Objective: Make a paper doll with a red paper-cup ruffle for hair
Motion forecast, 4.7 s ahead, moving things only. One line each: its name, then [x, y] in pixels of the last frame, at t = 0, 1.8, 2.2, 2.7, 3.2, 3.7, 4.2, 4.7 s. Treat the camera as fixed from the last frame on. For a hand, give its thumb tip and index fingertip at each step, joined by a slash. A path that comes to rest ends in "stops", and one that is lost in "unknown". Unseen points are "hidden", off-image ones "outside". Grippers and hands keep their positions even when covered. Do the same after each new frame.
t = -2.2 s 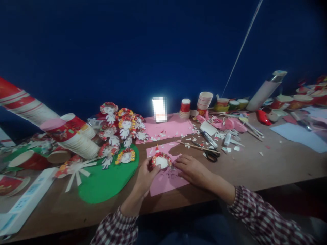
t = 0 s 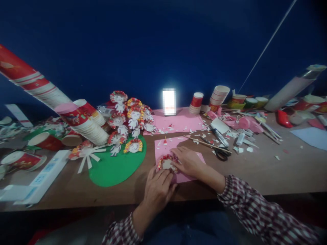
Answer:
white marker with blue band: [222, 139] [222, 139] [222, 139] [222, 139] [224, 137] [206, 151] [195, 178] [194, 188]
white marker cap: [216, 132] [216, 132] [216, 132] [216, 132] [216, 130] [193, 138] [180, 174] [181, 187]
left hand: [175, 182]/[175, 175] [173, 182]/[175, 175] [173, 181]/[174, 175] [174, 180]/[175, 175] [174, 180]/[175, 174] [172, 181]/[177, 174] [176, 173]/[180, 166] [180, 184]/[179, 183]
right hand: [172, 161]/[170, 153] [246, 132]/[249, 131] [248, 129]/[248, 131] [221, 137]/[222, 135] [222, 136]/[222, 134] [206, 153]/[204, 155] [199, 179]/[195, 180] [198, 190]/[197, 189]

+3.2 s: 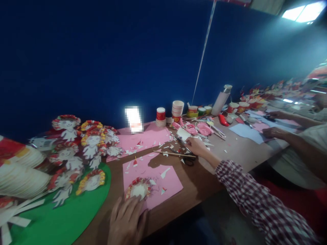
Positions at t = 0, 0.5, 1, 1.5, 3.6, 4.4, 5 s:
white marker with blue band: [186, 145] [170, 166] [162, 200] [163, 211] hidden [174, 178] [168, 188]
white marker cap: [180, 140] [159, 154] [147, 201] [151, 216] [103, 194] [139, 202] [159, 203]
left hand: [145, 209]/[146, 201] [142, 211]/[146, 201] [143, 202]/[148, 190] [149, 213]/[148, 212] [103, 197]/[108, 191] [137, 203]/[141, 198] [160, 205]/[162, 200]
right hand: [186, 144]/[186, 142] [172, 166]/[172, 169] [167, 198]/[164, 201] [169, 211]/[168, 210] unknown

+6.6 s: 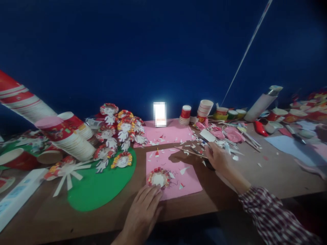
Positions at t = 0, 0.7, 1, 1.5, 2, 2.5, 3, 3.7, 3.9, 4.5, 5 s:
paper doll head with red ruffle hair: [159, 179] [159, 179] [159, 179] [159, 179] [159, 179] [159, 179] [159, 179] [159, 179] [159, 179] [159, 179] [162, 171]
white marker with blue band: [208, 144] [184, 183] [185, 183] [188, 180] [179, 158] [178, 159] [177, 159] [178, 156] stops
left hand: [157, 203]/[163, 192] [164, 203]/[164, 192] [167, 199]/[165, 184] [168, 205]/[170, 200] [181, 225]/[179, 201] [173, 211]/[172, 191] [173, 210]/[169, 187] [174, 211]/[169, 186] [174, 211]/[169, 186] [170, 204]/[168, 188] [154, 167]/[154, 162]
right hand: [206, 147]/[207, 149] [184, 184]/[179, 182] [185, 185]/[180, 184] [188, 181]/[182, 177] [177, 158]/[177, 165] [176, 159]/[176, 166] [176, 160]/[176, 166] [178, 157]/[176, 150] [179, 158]/[179, 152] [178, 160]/[176, 155] [179, 160]/[176, 154]

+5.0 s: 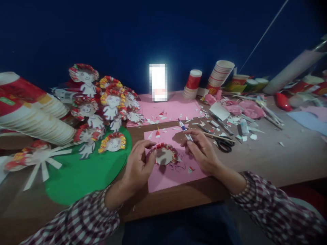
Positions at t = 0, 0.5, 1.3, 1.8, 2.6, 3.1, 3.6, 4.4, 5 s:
white marker with blue band: [189, 137] [188, 141] [183, 155] [180, 158] stops
left hand: [155, 150]/[155, 145] [171, 175]/[169, 171] [174, 180]/[171, 170] stops
right hand: [189, 141]/[185, 134] [182, 152]/[181, 133] [173, 155]/[171, 152] [171, 157]/[169, 156] [171, 157]/[169, 155] [170, 157]/[169, 155] [171, 156]/[169, 155] stops

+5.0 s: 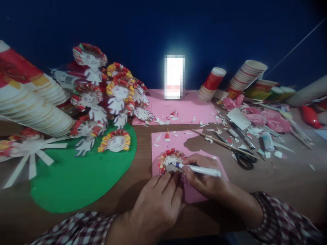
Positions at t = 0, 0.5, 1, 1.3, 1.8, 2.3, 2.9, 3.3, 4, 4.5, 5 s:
white marker with blue band: [197, 169] [202, 166] [206, 164] [205, 165] [204, 164] [204, 165] [205, 164] [203, 163] [205, 167] [204, 173] [198, 173]
right hand: [186, 166]/[186, 168] [191, 163]/[188, 164] [194, 161]/[193, 165] [193, 162]/[192, 166] [192, 162]/[191, 166] [192, 163]/[191, 166] [193, 161]/[193, 166] [191, 161]/[191, 164] [192, 165]/[191, 168] [192, 169]/[190, 173] [186, 171]/[184, 170]

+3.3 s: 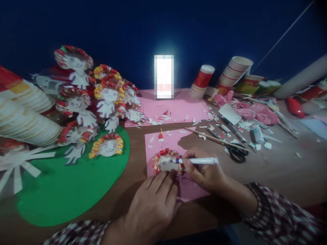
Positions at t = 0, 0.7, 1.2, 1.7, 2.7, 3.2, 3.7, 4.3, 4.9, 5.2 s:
white marker with blue band: [196, 161] [198, 164] [197, 171] [191, 171] [189, 172] [192, 171] [191, 170] [192, 169] [199, 166] [198, 165]
left hand: [180, 195]/[176, 184] [180, 195]/[176, 188] [182, 198]/[177, 189] [183, 199]/[179, 186] [183, 200]/[178, 188] [183, 200]/[178, 187] [183, 200]/[178, 186] [183, 199]/[178, 187] [182, 199]/[176, 192] [182, 199]/[177, 190]
right hand: [184, 159]/[184, 163] [185, 164]/[185, 167] [185, 168]/[183, 171] [179, 170]/[177, 169] [178, 171]/[176, 170] [179, 169]/[178, 169] [180, 169]/[178, 168] [181, 167]/[179, 168] [187, 163]/[186, 168] [187, 163]/[186, 167]

